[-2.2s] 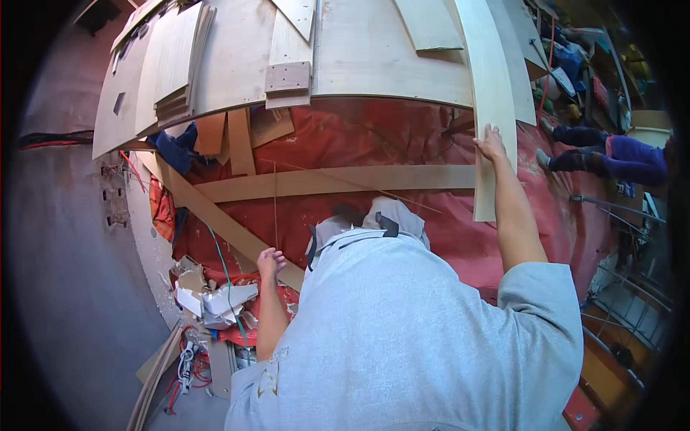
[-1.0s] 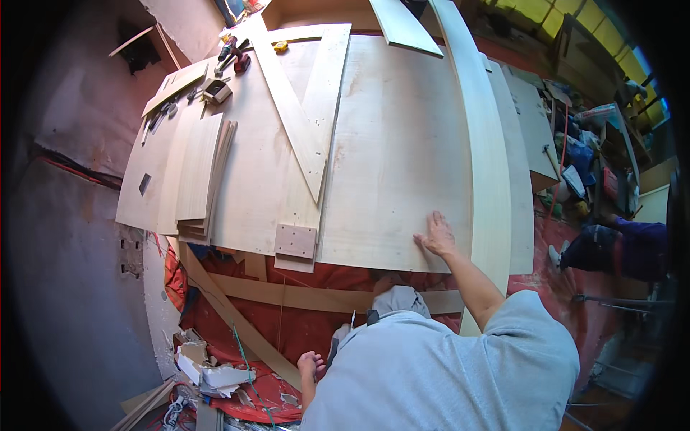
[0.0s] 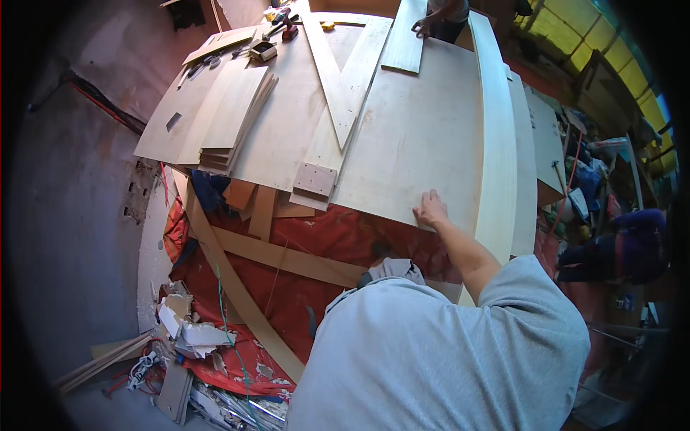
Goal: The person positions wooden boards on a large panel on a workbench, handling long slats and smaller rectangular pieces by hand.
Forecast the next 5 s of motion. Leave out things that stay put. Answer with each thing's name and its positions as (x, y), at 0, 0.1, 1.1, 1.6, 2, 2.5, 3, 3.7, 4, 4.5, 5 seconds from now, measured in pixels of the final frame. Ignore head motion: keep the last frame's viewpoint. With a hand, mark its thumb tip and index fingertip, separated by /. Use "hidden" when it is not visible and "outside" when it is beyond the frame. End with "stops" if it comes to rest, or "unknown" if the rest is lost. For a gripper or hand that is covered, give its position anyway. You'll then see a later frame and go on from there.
wide pale plywood board: (406, 32) (406, 32) (406, 32) (406, 32) (406, 32) (406, 32) (406, 32) (406, 32) (406, 32) (373, 62) (364, 67)
left hand: (316, 346)/(317, 344) (317, 346)/(317, 344) (325, 335)/(327, 333) (314, 316)/(316, 314) (319, 324)/(322, 324) (323, 320)/(326, 319) (325, 316)/(327, 315) (332, 306)/(335, 305) (367, 211)/(365, 210) (397, 103)/(393, 92) (394, 128)/(387, 115)
right hand: (417, 210)/(427, 195) (416, 210)/(426, 196) (417, 212)/(428, 193) (416, 211)/(426, 192) (416, 212)/(427, 193) (416, 212)/(427, 193) (415, 213)/(425, 194) (418, 192)/(426, 185) (406, 124)/(414, 120) (395, 87)/(404, 81) (396, 106)/(404, 99)

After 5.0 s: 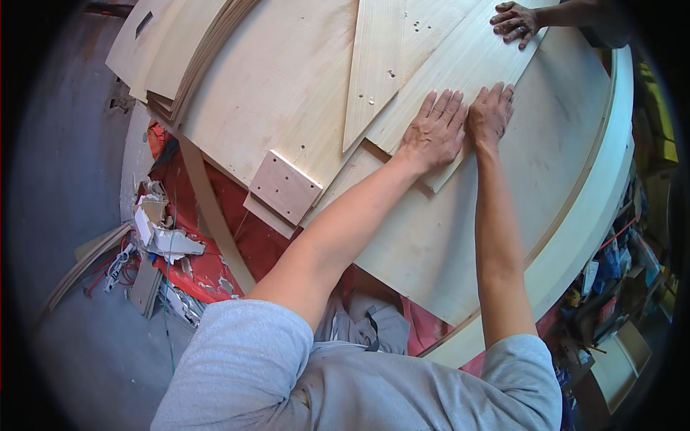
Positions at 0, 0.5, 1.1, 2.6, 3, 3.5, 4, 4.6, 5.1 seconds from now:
wide pale plywood board: (483, 48) (454, 66) (437, 83) (433, 149) (445, 125) (347, 202) (315, 234) (367, 197) (310, 234)
left hand: (463, 133)/(464, 104) (454, 150)/(454, 118) (478, 156)/(467, 103) (334, 262)/(326, 246) (308, 249)/(304, 242) (290, 274)/(289, 269) (272, 301)/(271, 296) (282, 280)/(268, 263) (308, 254)/(295, 255)
right hand: (483, 89)/(501, 83) (479, 99)/(499, 93) (500, 64)/(530, 73) (441, 143)/(478, 137) (483, 70)/(519, 80) (462, 99)/(487, 92) (425, 151)/(454, 140) (471, 102)/(495, 97) (487, 68)/(515, 70)

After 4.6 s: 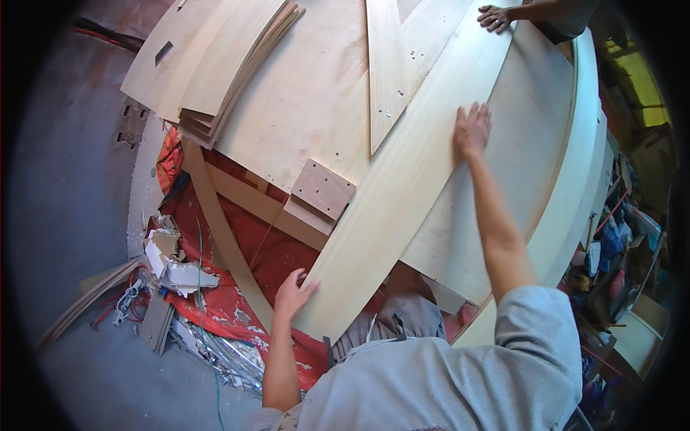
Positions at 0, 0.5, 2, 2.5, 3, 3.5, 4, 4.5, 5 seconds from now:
wide pale plywood board: (418, 145) (413, 180) (411, 164) (405, 179) (387, 212) (377, 221) (398, 188) (392, 201) (378, 221)
left hand: (316, 284)/(300, 271) (342, 253)/(327, 259) (334, 263)/(322, 258) (337, 239)/(327, 252) (306, 287)/(302, 295) (298, 301)/(294, 302) (340, 237)/(327, 244) (329, 250)/(320, 257) (307, 287)/(301, 295)
right hand: (459, 110)/(476, 104) (467, 82)/(488, 79) (460, 100)/(482, 96) (465, 81)/(488, 80) (440, 127)/(467, 122) (428, 148)/(456, 142) (467, 84)/(488, 84) (462, 91)/(484, 90) (443, 127)/(468, 124)

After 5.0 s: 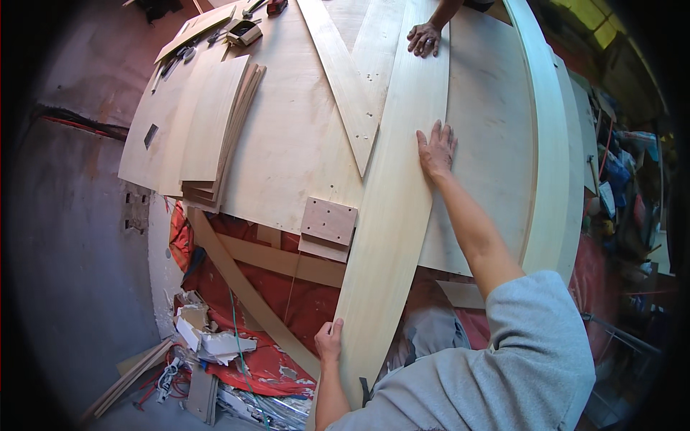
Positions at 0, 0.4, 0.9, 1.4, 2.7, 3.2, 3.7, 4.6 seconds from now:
wide pale plywood board: (388, 237) (387, 243) (389, 238) (386, 241) (377, 288) (371, 301) (370, 311) (356, 322)
left hand: (339, 320)/(337, 330) (332, 340)/(330, 348) (351, 286)/(342, 292) (348, 291)/(343, 308) (330, 354)/(327, 368) (327, 370)/(324, 381) (323, 384)/(323, 392) (303, 410)/(304, 413)
right hand: (419, 133)/(440, 121) (414, 158)/(437, 145) (428, 78)/(443, 69) (425, 78)/(442, 71) unknown

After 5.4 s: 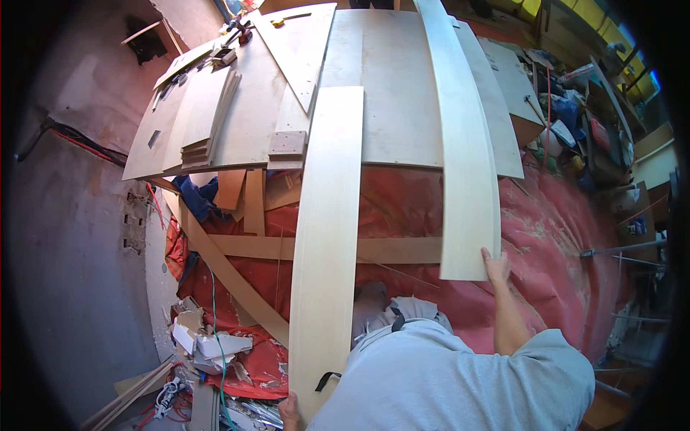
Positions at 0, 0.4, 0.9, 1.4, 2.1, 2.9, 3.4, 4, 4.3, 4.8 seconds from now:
wide pale plywood board: (322, 282) (332, 293) (351, 298) (431, 292) (557, 322) (584, 289) (613, 291) (623, 291) (621, 299) (604, 284)
long pale wooden slat: (464, 124) (419, 131) (355, 5) stops
left hand: (292, 394)/(296, 405) (301, 404)/(310, 407) (308, 402)/(312, 414) (352, 350)/(346, 356) (575, 340)/(567, 330) (592, 331)/(601, 321) (597, 308)/(613, 302) (602, 285)/(610, 264) (615, 286)/(606, 284) (576, 285)/(574, 275)
right hand: (481, 249)/(500, 254) (431, 249)/(442, 249) (413, 312)/(422, 298) (441, 350)/(447, 332) (603, 315)/(599, 304) (629, 303)/(627, 305) (637, 319)/(635, 320) (637, 326)/(636, 320) (633, 327)/(633, 319) (585, 369)/(590, 360)

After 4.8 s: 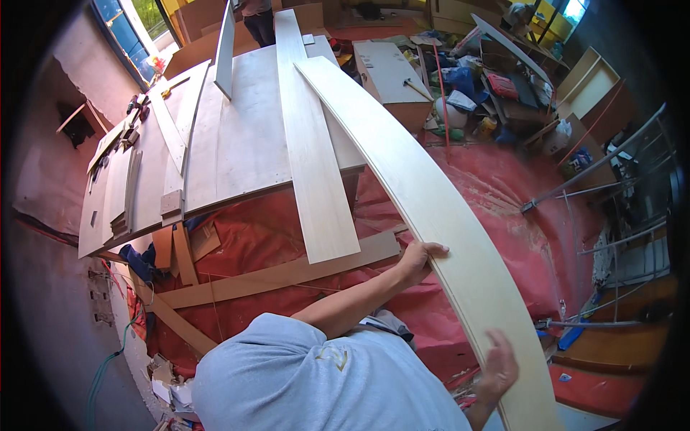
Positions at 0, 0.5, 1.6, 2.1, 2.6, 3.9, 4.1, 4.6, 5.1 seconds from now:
wide pale plywood board: (458, 237) (425, 231) (375, 191) (375, 188) (374, 182) (364, 111) stops
long pale wooden slat: (307, 135) (307, 135) (307, 120) (292, 131) (294, 147) (284, 135) (279, 137) (282, 129) (274, 114)
left hand: (448, 249)/(451, 239) (395, 201)/(400, 201) (302, 208)/(307, 220) (286, 231)/(292, 244) (284, 236)/(292, 246) (287, 281)/(288, 282) (247, 286)/(250, 290) (217, 305)/(219, 302) (215, 264)/(219, 268)
right hand: (489, 348)/(498, 334) (462, 323)/(463, 342) (396, 183)/(404, 201) (382, 154)/(392, 169) (397, 209)/(402, 216) (339, 248)/(355, 254) (337, 247)/(351, 262) (339, 248)/(357, 250) (300, 194)/(311, 200)

